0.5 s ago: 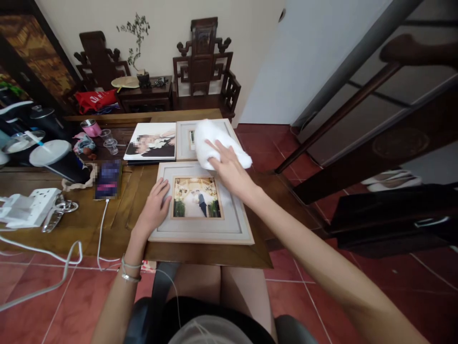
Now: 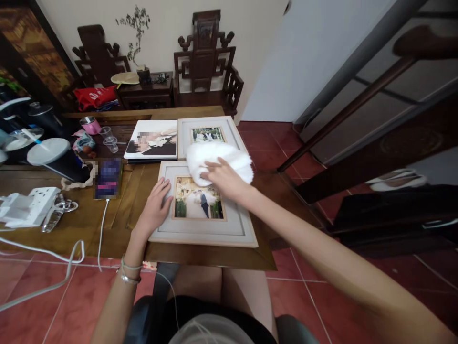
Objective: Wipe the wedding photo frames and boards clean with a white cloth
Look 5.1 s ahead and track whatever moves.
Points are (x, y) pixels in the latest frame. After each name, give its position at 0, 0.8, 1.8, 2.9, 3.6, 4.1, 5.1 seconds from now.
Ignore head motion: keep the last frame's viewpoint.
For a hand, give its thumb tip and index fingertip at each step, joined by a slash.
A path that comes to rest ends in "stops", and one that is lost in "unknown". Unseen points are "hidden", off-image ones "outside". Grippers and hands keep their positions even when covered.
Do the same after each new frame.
white cloth: (218, 162) (239, 145) (222, 163) (213, 185) (205, 164) (210, 235) (233, 224)
right hand: (216, 178)/(204, 178) (236, 176)/(215, 174) (216, 186)/(201, 179) (205, 211)/(190, 204) (196, 186)/(184, 181) (206, 271)/(186, 266) (225, 254)/(206, 251)

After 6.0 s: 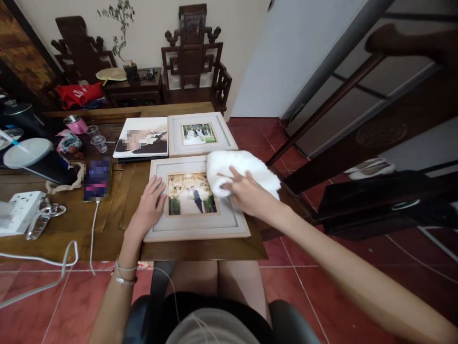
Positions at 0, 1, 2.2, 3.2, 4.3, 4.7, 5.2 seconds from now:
white cloth: (240, 174) (198, 159) (189, 157) (231, 168) (248, 197) (240, 209) (231, 169)
left hand: (166, 195)/(169, 186) (164, 192)/(166, 178) (165, 196)/(169, 181) (166, 195)/(169, 183) (156, 200)/(172, 185) (156, 197)/(171, 183) (165, 194)/(170, 182)
right hand: (239, 193)/(219, 191) (188, 178)/(179, 175) (190, 177)/(177, 176) (233, 193)/(214, 189) (248, 221)/(225, 216) (237, 239)/(221, 237) (224, 192)/(210, 187)

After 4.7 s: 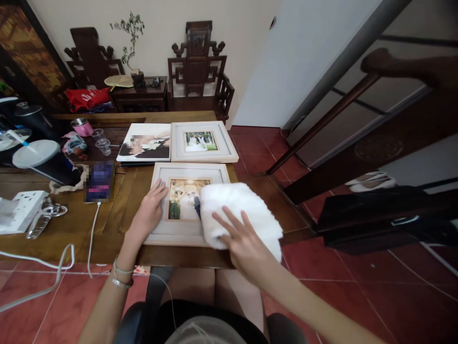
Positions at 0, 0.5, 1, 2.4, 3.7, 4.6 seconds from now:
white cloth: (240, 217) (231, 176) (227, 230) (245, 224) (231, 223) (207, 218)
left hand: (156, 201)/(172, 188) (166, 199)/(171, 187) stops
right hand: (235, 247)/(219, 244) (224, 199)/(211, 193) (222, 262)/(207, 258) (235, 252)/(215, 250) (219, 248)/(203, 244) (197, 252)/(181, 245)

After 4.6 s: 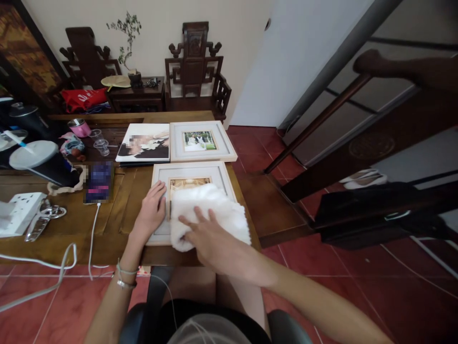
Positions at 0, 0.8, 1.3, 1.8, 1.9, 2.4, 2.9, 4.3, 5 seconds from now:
white cloth: (208, 217) (215, 222) (228, 168) (205, 163) (223, 163) (232, 217) (217, 178) (204, 204) (213, 219)
right hand: (199, 250)/(182, 244) (203, 251)/(191, 245) (218, 184)/(202, 179) (202, 178)/(192, 180) (220, 179)/(207, 180) (258, 236)/(227, 241) (209, 201)/(199, 199) (199, 225)/(183, 220) (216, 248)/(195, 244)

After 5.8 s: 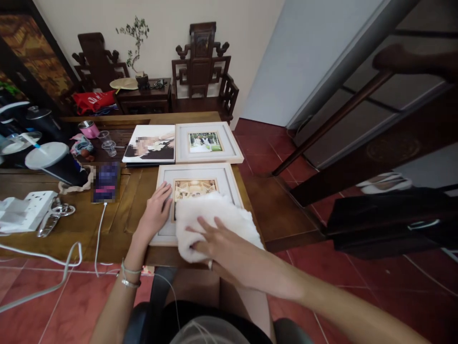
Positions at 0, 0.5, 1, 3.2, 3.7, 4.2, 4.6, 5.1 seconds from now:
white cloth: (216, 226) (195, 173) (233, 220) (230, 227) (230, 227) (230, 227) (228, 222) (227, 222)
grey-bordered wedding photo frame: (198, 202) (199, 202) (198, 201) (197, 129) (207, 134) stops
left hand: (171, 198)/(175, 188) (169, 196)/(167, 179) (173, 200)/(173, 186) unknown
right hand: (208, 256)/(187, 249) (182, 194)/(174, 188) (230, 252)/(210, 246) (255, 131)/(244, 139) (236, 140)/(236, 138) (245, 154)/(245, 149) (242, 205)/(242, 196) (246, 204)/(248, 182)

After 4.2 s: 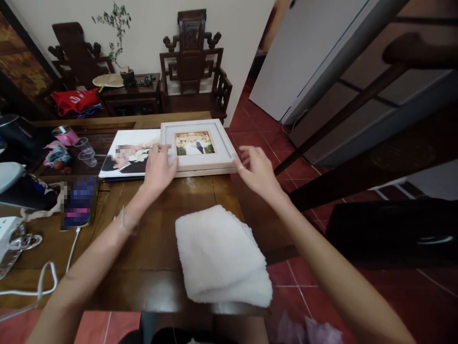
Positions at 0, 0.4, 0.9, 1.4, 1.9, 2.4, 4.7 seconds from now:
white cloth: (221, 255) (219, 249) (218, 249) (219, 254) (219, 265) (217, 260) (351, 262)
bride and groom portrait board: (132, 153) (132, 153) (132, 153) (132, 153) (132, 153) (132, 153) (183, 255)
left hand: (177, 164)/(176, 155) (210, 284)/(208, 254) (186, 289)/(208, 268) (179, 290)/(188, 252) (189, 304)/(194, 266) (193, 254)/(191, 233) (141, 217)/(146, 214)
right hand: (238, 168)/(238, 160) (234, 235)/(235, 220) (239, 235)/(241, 203) unknown

